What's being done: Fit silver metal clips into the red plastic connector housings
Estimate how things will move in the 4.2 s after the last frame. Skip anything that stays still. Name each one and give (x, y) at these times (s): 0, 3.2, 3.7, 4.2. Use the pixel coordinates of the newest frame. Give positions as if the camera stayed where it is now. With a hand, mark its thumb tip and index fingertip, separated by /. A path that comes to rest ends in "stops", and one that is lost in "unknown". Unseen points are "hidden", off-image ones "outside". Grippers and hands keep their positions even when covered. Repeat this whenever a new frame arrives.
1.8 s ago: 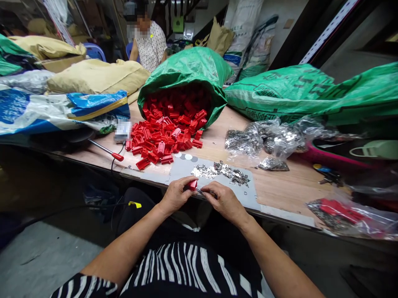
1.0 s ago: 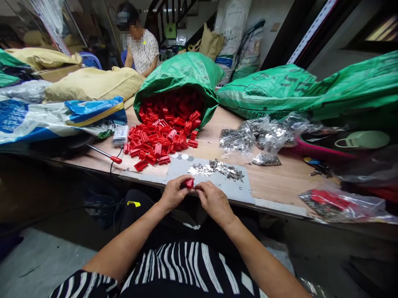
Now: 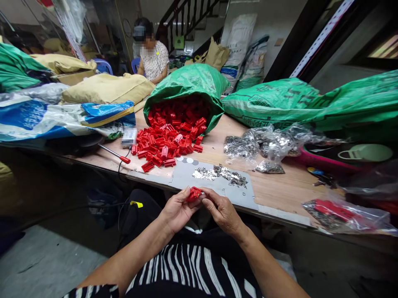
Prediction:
dark thermos in clear plastic bag: (379, 183) (394, 185) outside outside
right hand: (203, 199)/(196, 189) outside unknown

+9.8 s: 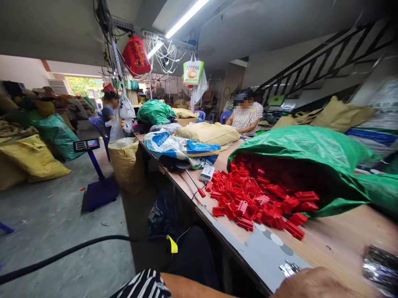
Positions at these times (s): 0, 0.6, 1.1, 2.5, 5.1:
silver and black thermos cap: hidden hidden (273, 255) (291, 267) (308, 288)

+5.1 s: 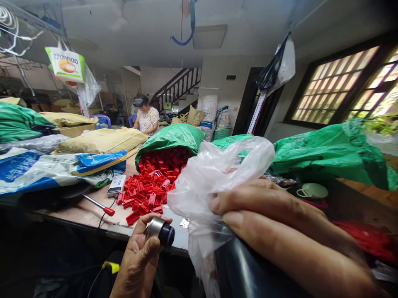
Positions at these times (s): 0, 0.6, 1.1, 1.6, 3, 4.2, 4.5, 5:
dark thermos in clear plastic bag: (246, 261) (245, 260) (245, 259) hidden hidden (210, 271) (212, 271) (214, 273)
silver and black thermos cap: (160, 232) (164, 228) (169, 229) (165, 225) (187, 228) (209, 248) (210, 249) (214, 249)
left hand: (159, 234)/(156, 216) (167, 237)/(158, 209) (173, 234)/(163, 209) (165, 237)/(154, 205) (194, 248)/(191, 204) (215, 264)/(209, 225) (212, 260)/(211, 226) (224, 274)/(219, 231)

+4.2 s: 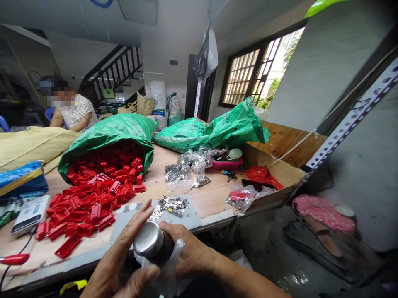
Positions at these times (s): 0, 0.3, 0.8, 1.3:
silver and black thermos cap: (149, 240) (151, 240) (153, 239) (153, 248)
left hand: (154, 254)/(150, 215) (152, 251)/(152, 216) (162, 259)/(159, 217) (159, 263)/(156, 224)
right hand: (155, 274)/(153, 246) (157, 273)/(157, 245) (157, 273)/(158, 246) (160, 283)/(157, 251)

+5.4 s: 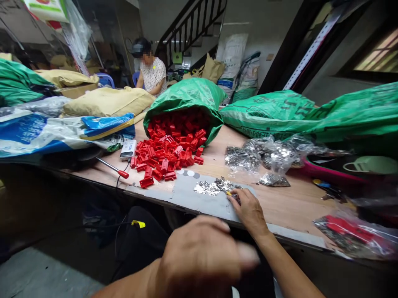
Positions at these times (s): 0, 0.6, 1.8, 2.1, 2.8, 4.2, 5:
small yellow-collared screwdriver: (230, 195) (240, 196) (246, 202) (242, 200) (250, 217) (223, 229) (227, 225)
red plastic connector housing: hidden hidden (196, 213) (200, 220) (203, 221) (208, 234) (209, 238)
silver metal clip: hidden hidden hidden hidden (232, 216) (215, 226) (216, 227)
right hand: (230, 194)/(231, 194) (237, 194)/(237, 192) (244, 202)/(242, 201) (239, 201)/(237, 200) (236, 214)/(236, 217) (219, 228)/(211, 226) (216, 227)/(220, 229)

